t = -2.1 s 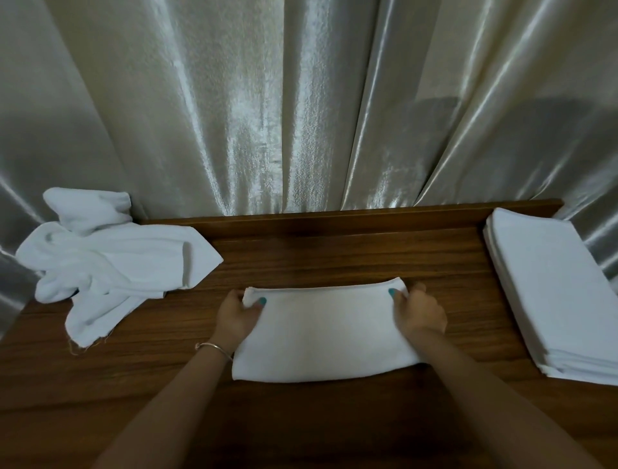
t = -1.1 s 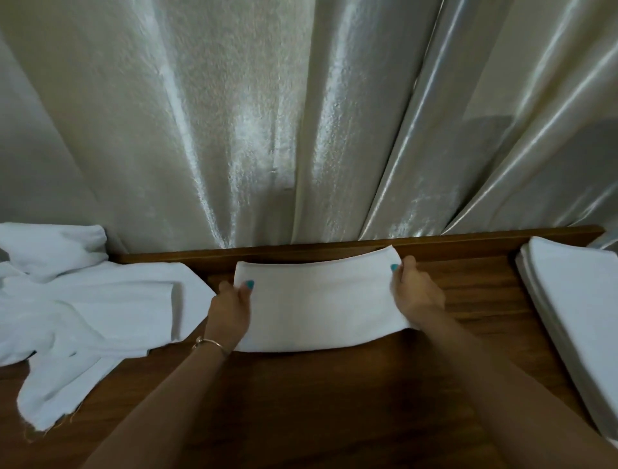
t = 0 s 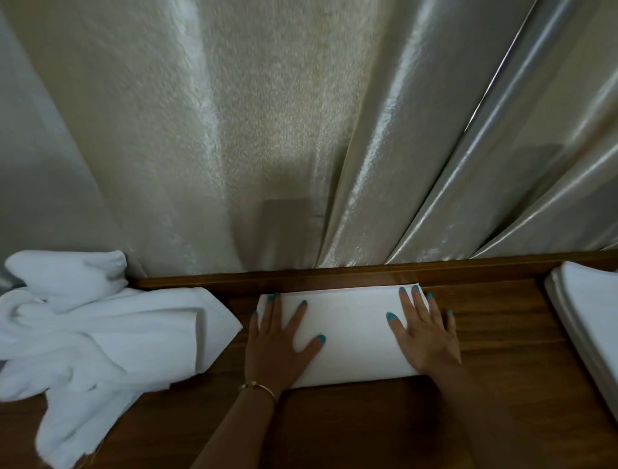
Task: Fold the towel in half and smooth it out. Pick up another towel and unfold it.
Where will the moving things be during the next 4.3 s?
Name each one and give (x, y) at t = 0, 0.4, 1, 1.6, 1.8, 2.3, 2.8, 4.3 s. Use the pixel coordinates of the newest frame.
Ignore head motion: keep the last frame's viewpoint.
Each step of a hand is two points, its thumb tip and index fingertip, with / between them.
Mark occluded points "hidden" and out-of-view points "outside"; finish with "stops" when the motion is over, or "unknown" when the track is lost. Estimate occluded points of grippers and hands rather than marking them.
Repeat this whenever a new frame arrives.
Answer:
white hand towel with tag: (116, 336) (116, 336) (116, 336) (116, 336) (112, 335) (107, 333) (89, 372) (372, 288)
left hand: (320, 335)/(303, 295) (321, 335)/(303, 295) (294, 336)/(292, 308) outside outside outside outside (232, 242)/(247, 256)
right hand: (392, 315)/(405, 286) (392, 314)/(406, 286) (375, 302)/(394, 280) (10, 289)/(74, 244) (32, 290)/(85, 255) (12, 344)/(61, 254) outside/(17, 310) outside

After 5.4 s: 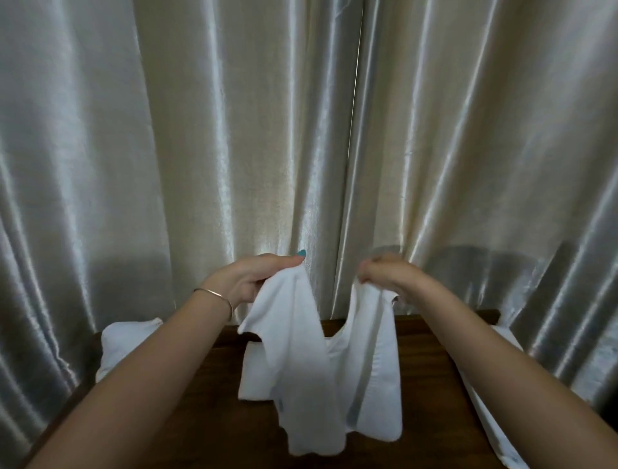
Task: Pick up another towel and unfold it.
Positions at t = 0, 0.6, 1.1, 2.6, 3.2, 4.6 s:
white hand towel with tag: (323, 366) (340, 358) (334, 327) (330, 330) (333, 331) (278, 311)
left hand: (309, 260)/(303, 280) (316, 290)/(319, 293) (301, 239)/(302, 247) (317, 253)/(331, 238) (317, 252)/(333, 240) (231, 192)/(250, 205)
right hand: (359, 278)/(356, 271) (357, 282)/(361, 278) (388, 267)/(377, 259) (329, 261)/(337, 254) (329, 246)/(336, 247) (338, 326)/(345, 314)

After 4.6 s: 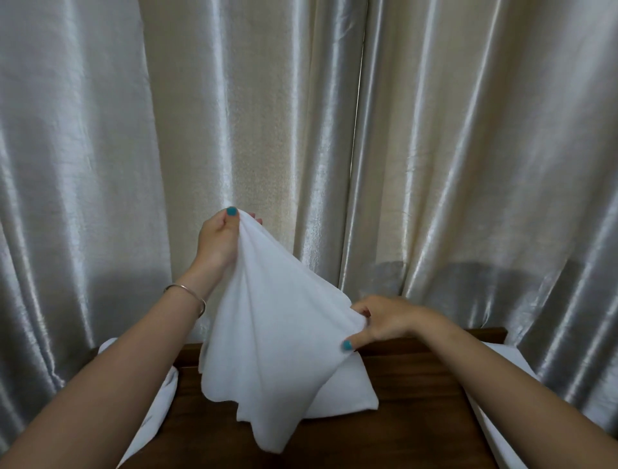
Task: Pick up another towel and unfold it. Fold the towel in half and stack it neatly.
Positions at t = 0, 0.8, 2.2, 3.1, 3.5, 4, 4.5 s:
white hand towel with tag: (280, 329) (295, 322) (312, 371) (320, 445) stops
left hand: (235, 207)/(253, 220) (204, 234)/(211, 254) (202, 273)/(213, 294) (261, 384)/(251, 369) (262, 457)/(250, 462) outside outside
right hand: (341, 346)/(349, 332) (381, 271)/(377, 264) (424, 283)/(430, 289) (356, 388)/(363, 363) (370, 458)/(373, 424) (382, 465)/(386, 433) outside/(390, 440)

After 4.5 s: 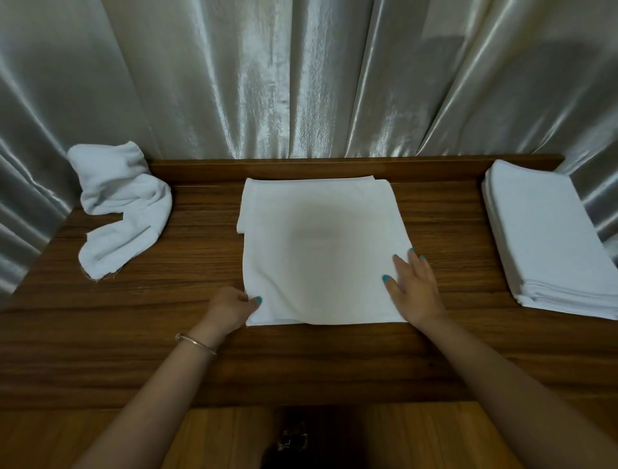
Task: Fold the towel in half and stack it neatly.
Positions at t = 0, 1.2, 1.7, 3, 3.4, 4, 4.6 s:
white hand towel with tag: (322, 251) (333, 137) (346, 92) (355, 101) (353, 178) (370, 141) (357, 182)
left hand: (260, 296)/(252, 313) (221, 109)/(220, 109) outside outside outside (122, 29)/(115, 50) (159, 16)/(146, 34)
right hand: (387, 276)/(397, 254) (454, 110)/(457, 102) outside outside outside outside outside/(580, 12)

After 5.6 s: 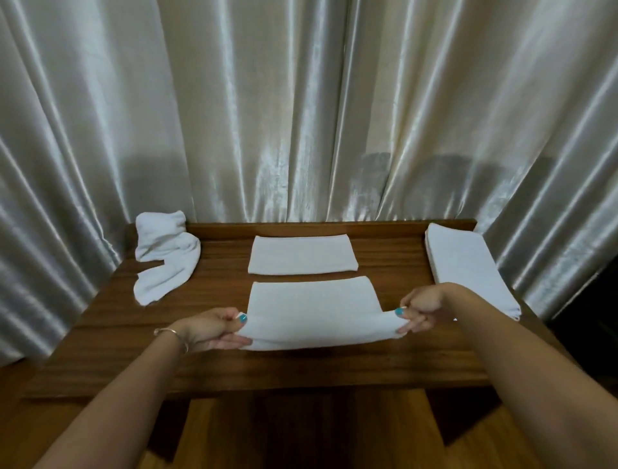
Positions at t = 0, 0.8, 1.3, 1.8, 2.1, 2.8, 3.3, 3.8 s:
white hand towel with tag: (317, 314) (317, 299) (315, 309) (315, 307) (315, 307) (311, 259) (301, 260) (303, 264)
left hand: (248, 322)/(253, 321) (256, 277)/(256, 286) (258, 295)/(254, 294) (307, 303)/(297, 282) (286, 299)/(274, 281) (269, 240)/(260, 247) (255, 237)/(252, 247) (264, 239)/(252, 238)
right hand: (405, 320)/(397, 320) (376, 271)/(375, 271) (364, 283)/(370, 278) (322, 301)/(322, 283) (354, 295)/(359, 279) (360, 239)/(360, 241) (344, 238)/(347, 244) (339, 238)/(349, 229)

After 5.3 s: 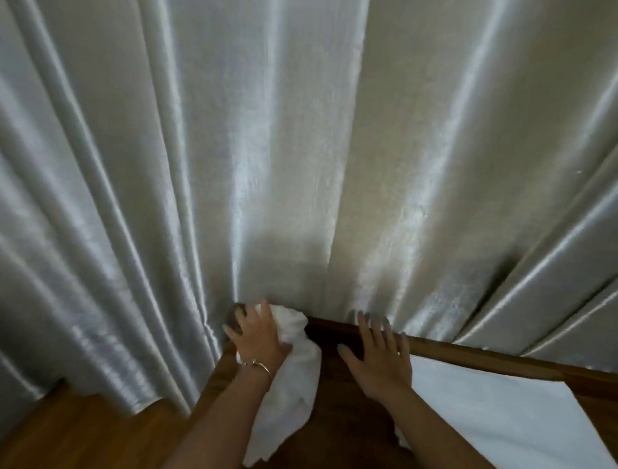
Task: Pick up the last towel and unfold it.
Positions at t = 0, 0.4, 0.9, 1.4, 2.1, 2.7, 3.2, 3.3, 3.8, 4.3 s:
white frayed hand towel: (290, 377) (302, 364) (437, 375) outside outside outside outside outside outside outside
left hand: (291, 342)/(262, 300) (309, 305)/(311, 296) (485, 371)/(481, 341) outside outside (605, 467)/outside (495, 354)/(459, 387) (484, 347)/(450, 378) (392, 343)/(390, 341) (352, 334)/(333, 359)
right hand: (342, 341)/(364, 309) (308, 329)/(333, 282) outside outside unknown

